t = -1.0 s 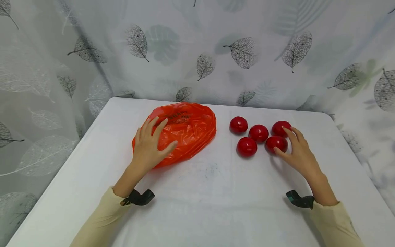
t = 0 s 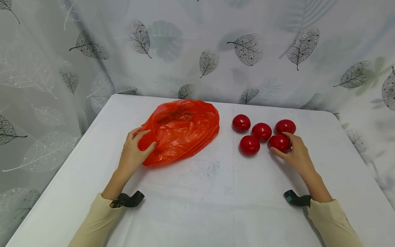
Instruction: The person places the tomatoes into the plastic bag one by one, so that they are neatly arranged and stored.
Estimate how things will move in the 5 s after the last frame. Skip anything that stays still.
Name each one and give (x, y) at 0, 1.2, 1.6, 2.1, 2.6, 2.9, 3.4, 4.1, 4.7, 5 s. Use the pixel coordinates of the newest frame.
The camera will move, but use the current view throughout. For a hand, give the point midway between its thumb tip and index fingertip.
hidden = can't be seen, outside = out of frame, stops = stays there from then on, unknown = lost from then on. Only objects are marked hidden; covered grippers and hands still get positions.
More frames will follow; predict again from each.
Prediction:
red tomato: (279, 143) (276, 138) (270, 136) (255, 129) (237, 125) (223, 124) (209, 125) (192, 130) (177, 138) (173, 142)
right hand: (280, 141) (277, 136) (270, 133) (256, 126) (238, 123) (223, 122) (208, 123) (192, 128) (175, 137) (171, 142)

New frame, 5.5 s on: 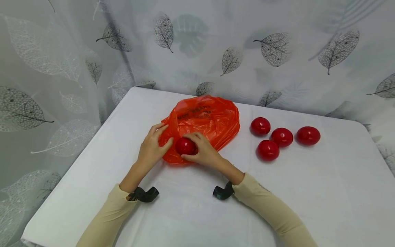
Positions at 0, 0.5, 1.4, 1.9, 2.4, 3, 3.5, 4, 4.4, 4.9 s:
right hand: (184, 147) (186, 147) (206, 144) (218, 145) (230, 147) (253, 147) (271, 145) (272, 147) stops

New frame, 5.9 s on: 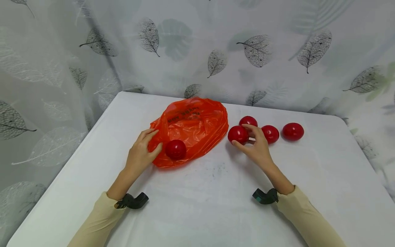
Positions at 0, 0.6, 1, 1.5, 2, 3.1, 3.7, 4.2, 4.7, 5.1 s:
red tomato: (238, 136) (218, 131) (205, 131) (197, 136) (193, 140) stops
right hand: (240, 134) (220, 130) (206, 130) (197, 134) (193, 139) (205, 135) (230, 131) (250, 131) (268, 130) (275, 131)

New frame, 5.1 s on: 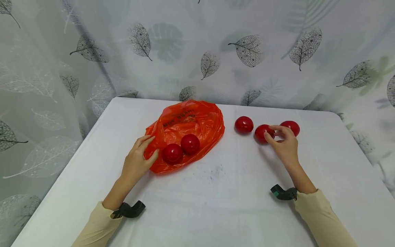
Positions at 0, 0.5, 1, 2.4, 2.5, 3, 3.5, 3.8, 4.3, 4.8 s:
red tomato: (264, 134) (265, 134) (264, 133) (263, 130) (261, 130) (253, 127) (239, 127) (233, 127) (219, 127) (209, 128)
right hand: (270, 130) (271, 131) (268, 130) (268, 126) (267, 126) (258, 124) (244, 124) (238, 123) (224, 124) (212, 126)

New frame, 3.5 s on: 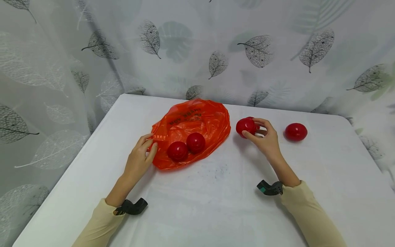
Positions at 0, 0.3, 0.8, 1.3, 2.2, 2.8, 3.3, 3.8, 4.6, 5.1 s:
red tomato: (246, 128) (240, 127) (226, 126) (215, 127) (211, 134) stops
right hand: (251, 125) (245, 123) (230, 124) (218, 126) (216, 132) (227, 127) (243, 123) (253, 122) stops

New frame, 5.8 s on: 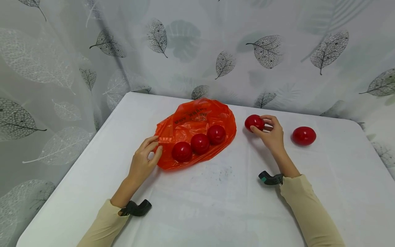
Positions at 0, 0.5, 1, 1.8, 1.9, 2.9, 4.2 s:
red tomato: (254, 123) (245, 120) (231, 117) (211, 115) (210, 115) (207, 119) (205, 120)
right hand: (259, 121) (250, 119) (237, 115) (214, 114) (213, 114) (208, 118) (217, 115)

